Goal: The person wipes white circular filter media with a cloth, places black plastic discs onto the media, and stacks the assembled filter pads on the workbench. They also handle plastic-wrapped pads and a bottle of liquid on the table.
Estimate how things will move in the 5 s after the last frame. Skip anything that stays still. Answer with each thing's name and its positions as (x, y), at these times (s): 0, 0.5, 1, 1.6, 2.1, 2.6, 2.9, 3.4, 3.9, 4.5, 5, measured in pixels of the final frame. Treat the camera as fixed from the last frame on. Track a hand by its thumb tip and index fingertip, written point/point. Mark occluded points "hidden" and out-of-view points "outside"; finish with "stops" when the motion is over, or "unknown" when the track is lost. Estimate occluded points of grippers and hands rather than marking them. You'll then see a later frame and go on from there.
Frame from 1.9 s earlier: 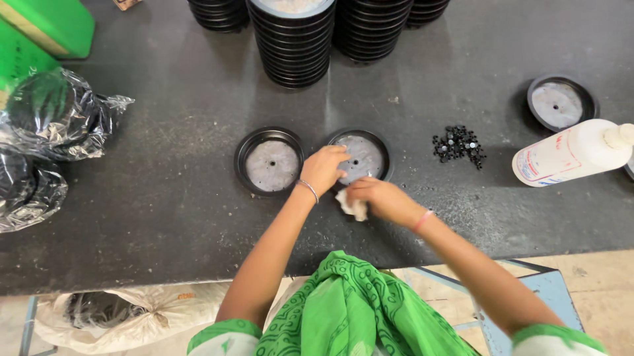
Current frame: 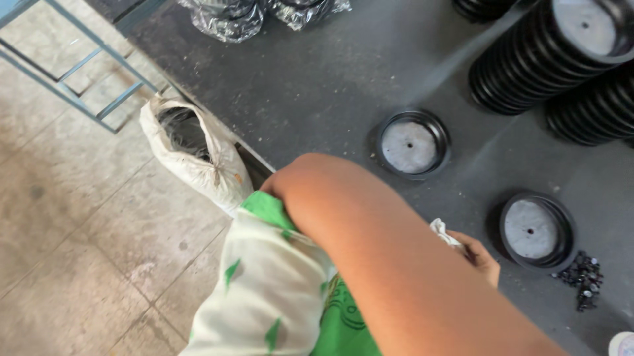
white wiping cloth: (443, 233) (427, 241) (419, 237) (454, 194) (440, 145) (436, 138) (425, 188) (442, 214) (424, 177) (378, 116) (413, 112)
black round dish with white filter insert: (412, 144) (412, 144) (412, 144) (413, 145) (414, 148) (412, 147) (415, 143) (414, 140) (398, 141) (392, 148) (397, 144)
right hand: (452, 245)/(451, 233) (437, 251)/(435, 237) (428, 246)/(426, 234) (460, 203)/(463, 190) (452, 152)/(443, 144) (450, 143)/(440, 138) (432, 199)/(427, 188) (451, 218)/(447, 208) (433, 189)/(433, 177) (396, 121)/(383, 115) (417, 113)/(411, 104)

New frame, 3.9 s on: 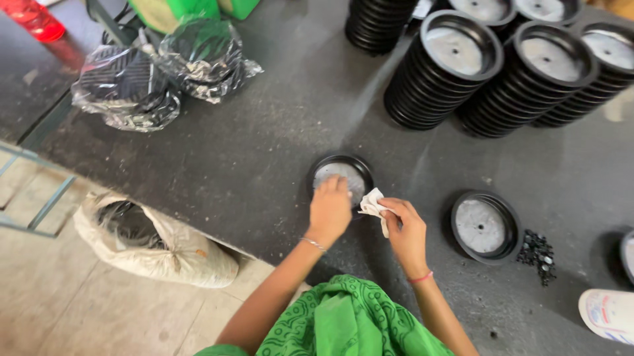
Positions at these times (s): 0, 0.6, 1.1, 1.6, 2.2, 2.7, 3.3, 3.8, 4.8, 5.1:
white wiping cloth: (374, 206) (315, 160) (345, 149) (299, 196) (391, 244) (453, 288) (541, 323) (553, 339) stops
black round dish with white filter insert: (485, 226) (485, 226) (485, 226) (485, 226) (485, 226) (485, 226) (485, 226) (485, 228) (404, 234) (405, 236)
black round dish with white filter insert: (341, 181) (338, 187) (340, 183) (342, 182) (340, 184) (340, 184) (331, 177) (328, 172) stops
left hand: (347, 194)/(343, 178) (358, 204)/(349, 185) (358, 201)/(347, 177) (363, 197)/(355, 174) (316, 251)/(323, 243) (312, 217)/(314, 203) (324, 209)/(333, 198) (439, 249)/(457, 235) (373, 204)/(377, 204) (376, 207)/(380, 204)
right hand: (386, 214)/(382, 203) (334, 160)/(320, 159) (350, 148)/(342, 142) (328, 191)/(330, 176) (408, 249)/(395, 241) (465, 300)/(461, 286) (530, 327)/(550, 314) (502, 271)/(506, 267) (497, 255)/(501, 256) (500, 254)/(504, 255)

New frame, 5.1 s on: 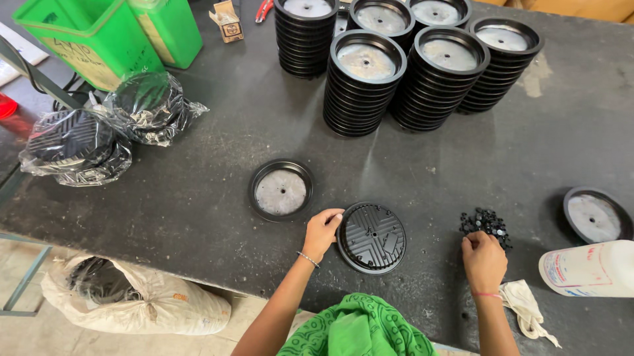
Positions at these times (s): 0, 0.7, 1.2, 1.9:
small black plug: hidden (450, 237) (379, 232) (377, 233)
right hand: (465, 237)/(469, 238) (448, 236)/(454, 229) (382, 239)/(383, 226) (382, 241)/(380, 229)

